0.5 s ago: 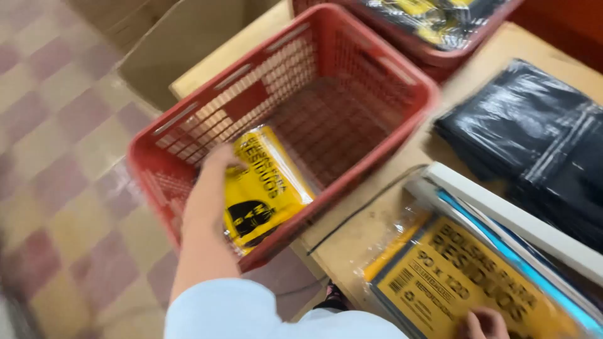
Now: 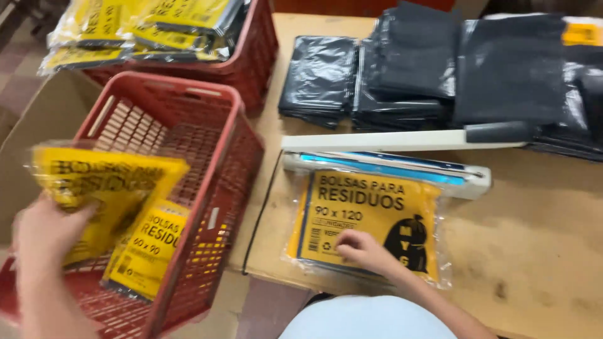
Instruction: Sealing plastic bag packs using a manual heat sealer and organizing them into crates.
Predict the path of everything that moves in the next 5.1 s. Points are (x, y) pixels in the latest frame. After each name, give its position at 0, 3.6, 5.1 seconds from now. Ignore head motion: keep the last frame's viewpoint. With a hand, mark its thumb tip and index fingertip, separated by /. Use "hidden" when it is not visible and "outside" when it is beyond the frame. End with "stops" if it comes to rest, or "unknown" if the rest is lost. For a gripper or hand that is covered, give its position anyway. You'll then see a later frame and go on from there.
yellow 60x90 trash bag pack: hidden (168, 217) (367, 231)
left hand: (93, 207)/(74, 200) (149, 170)/(150, 183) (328, 184)/(325, 187)
right hand: (338, 249)/(335, 251) (425, 204)/(424, 197) (405, 202)/(418, 197)

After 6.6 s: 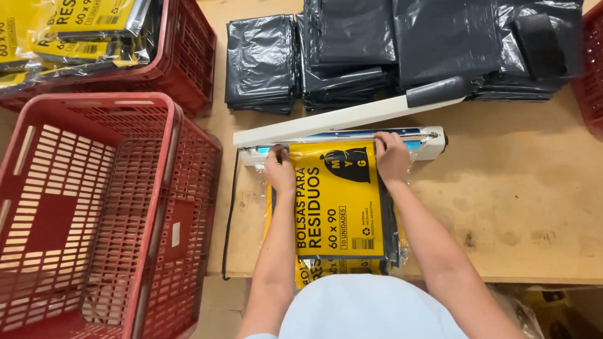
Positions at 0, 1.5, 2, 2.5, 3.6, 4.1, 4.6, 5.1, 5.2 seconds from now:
yellow 60x90 trash bag pack: (341, 200) (335, 197) (335, 197) (335, 197) (350, 197) (345, 215) (347, 215) (470, 203) (489, 212)
white heat sealer lever with black grip: (353, 116) (346, 139) (348, 134) (351, 132) (359, 118) stops
right hand: (376, 139)/(374, 137) (332, 125)/(352, 128) (331, 122)/(349, 125) (335, 125)/(352, 127) (373, 180)/(390, 163) (376, 154)/(375, 153) (383, 172)/(391, 165) (511, 184)/(518, 176) (523, 185)/(539, 180)

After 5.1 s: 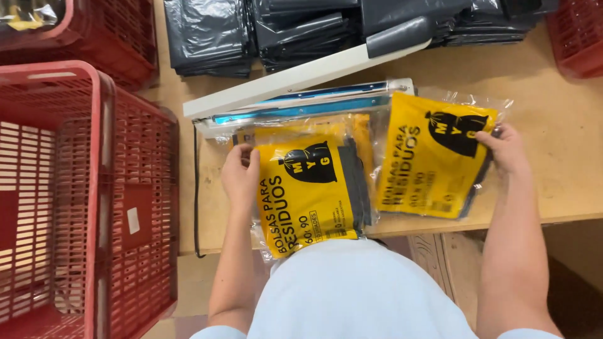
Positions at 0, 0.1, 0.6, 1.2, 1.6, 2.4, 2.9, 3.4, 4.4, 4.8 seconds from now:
yellow 60x90 trash bag pack: (435, 155) (453, 162) stops
yellow 60x90 trash bag pack: (309, 196) (306, 195) (305, 194) (311, 171) (309, 164) (310, 166) (305, 162) (305, 164) (309, 169) (319, 179)
white heat sealer lever with black grip: (311, 73) (311, 73) (311, 73) (311, 73) (311, 73) (300, 91) (301, 89) (301, 90) (306, 73) (306, 73)
left hand: (256, 151)/(253, 150) (256, 157)/(243, 155) (250, 167)/(247, 170) (251, 124)/(252, 126) (247, 119)/(251, 122) (245, 120)/(246, 122) (255, 128)/(254, 134) (259, 130)/(258, 135) (270, 150)/(269, 160) (278, 162)/(274, 163)
right hand: (475, 132)/(482, 123) (486, 132)/(502, 126) (335, 140)/(344, 136) (357, 109)/(358, 107) (349, 96)/(353, 94) (293, 81)/(319, 86) (293, 81)/(319, 88) (294, 82)/(320, 89) (327, 114)/(333, 101) (356, 155)/(363, 146)

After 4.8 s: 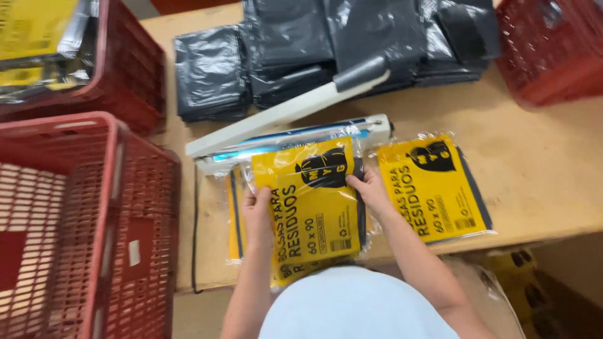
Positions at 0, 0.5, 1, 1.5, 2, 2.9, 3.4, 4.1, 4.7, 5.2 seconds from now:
yellow 60x90 trash bag pack: (309, 202) (426, 190) (434, 194) (434, 194) (434, 194) (434, 194) (434, 194) (434, 194) (434, 194) hidden
yellow 60x90 trash bag pack: (305, 223) (303, 219) (303, 218) (306, 196) (303, 195) (301, 197) (299, 194) (299, 192) (335, 199) (428, 194)
white heat sealer lever with black grip: (290, 110) (290, 110) (290, 110) (290, 110) (291, 114) (290, 131) (291, 131) (295, 122) (293, 115) (293, 115)
left hand: (272, 189)/(268, 190) (269, 212)/(246, 206) (252, 199)/(251, 197) (251, 163)/(250, 164) (243, 158)/(248, 161) (251, 173)/(252, 177) (270, 178)/(258, 183) (272, 181)/(259, 176) (288, 198)/(285, 195) (262, 210)/(237, 205)
right hand: (343, 181)/(349, 173) (455, 166)/(470, 157) (329, 174)/(337, 168) (337, 143)/(337, 141) (286, 110)/(297, 108) (288, 123)/(310, 127) (289, 122)/(310, 128) (298, 123)/(301, 112) (369, 187)/(375, 177) (433, 175)/(446, 167)

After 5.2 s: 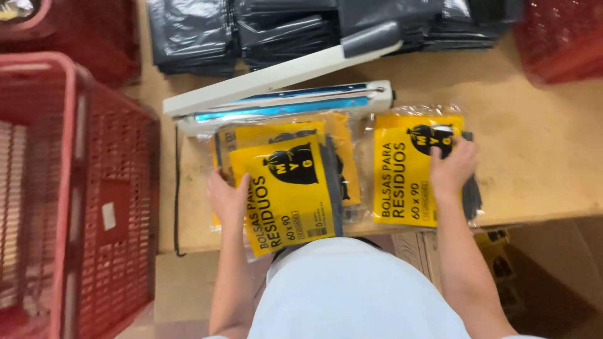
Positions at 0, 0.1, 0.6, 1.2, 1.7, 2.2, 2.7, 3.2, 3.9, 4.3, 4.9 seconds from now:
yellow 60x90 trash bag pack: (285, 193) (286, 192) (292, 193) (291, 172) (289, 162) (289, 165) (287, 168) (283, 163) (286, 165) (288, 165) (414, 172)
white heat sealer lever with black grip: (285, 75) (285, 75) (285, 75) (285, 75) (285, 75) (282, 87) (281, 90) (283, 92) (287, 94) (290, 72) (290, 72)
left hand: (248, 176)/(222, 169) (247, 171)/(223, 168) (246, 172)/(243, 172) (238, 134)/(234, 130) (227, 118)/(232, 121) (222, 118)/(228, 122) (243, 140)/(243, 150) (256, 141)/(243, 147) (263, 143)/(244, 138) (264, 154)/(246, 144) (253, 169)/(246, 165)
right hand: (430, 150)/(445, 142) (380, 150)/(387, 141) (322, 142)/(332, 136) (333, 113)/(335, 114) (314, 96)/(319, 96) (273, 68)/(295, 79) (271, 77)/(296, 86) (272, 78)/(296, 87) (288, 70)/(298, 78) (322, 118)/(340, 96) (444, 152)/(458, 146)

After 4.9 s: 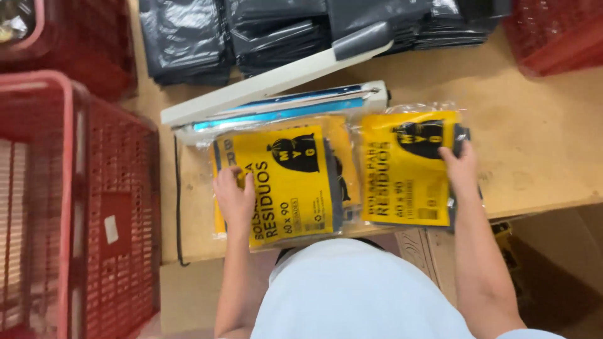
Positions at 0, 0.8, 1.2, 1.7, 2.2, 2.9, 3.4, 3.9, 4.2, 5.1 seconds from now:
yellow 60x90 trash bag pack: (285, 184) (284, 198) (283, 182) (288, 170) (287, 171) (288, 175) (286, 173) (286, 170) (289, 170) (315, 200)
white heat sealer lever with black grip: (280, 79) (280, 79) (280, 79) (280, 79) (280, 79) (280, 102) (278, 104) (280, 102) (281, 97) hidden
left hand: (250, 177)/(243, 173) (253, 189)/(254, 187) (224, 150)/(230, 153) (221, 136)/(228, 138) (219, 134)/(228, 137) (239, 147)/(240, 155) (254, 152)/(244, 160) (253, 157)/(244, 160) (254, 160)/(248, 164) (293, 207)/(289, 195)
right hand: (437, 148)/(451, 142) (320, 146)/(323, 136) (317, 125)/(322, 123) (322, 105)/(319, 105) (263, 59)/(277, 61) (276, 92)/(292, 93) (275, 92)/(293, 95) (276, 91)/(295, 94) (283, 73)/(290, 73) (348, 183)/(350, 174)

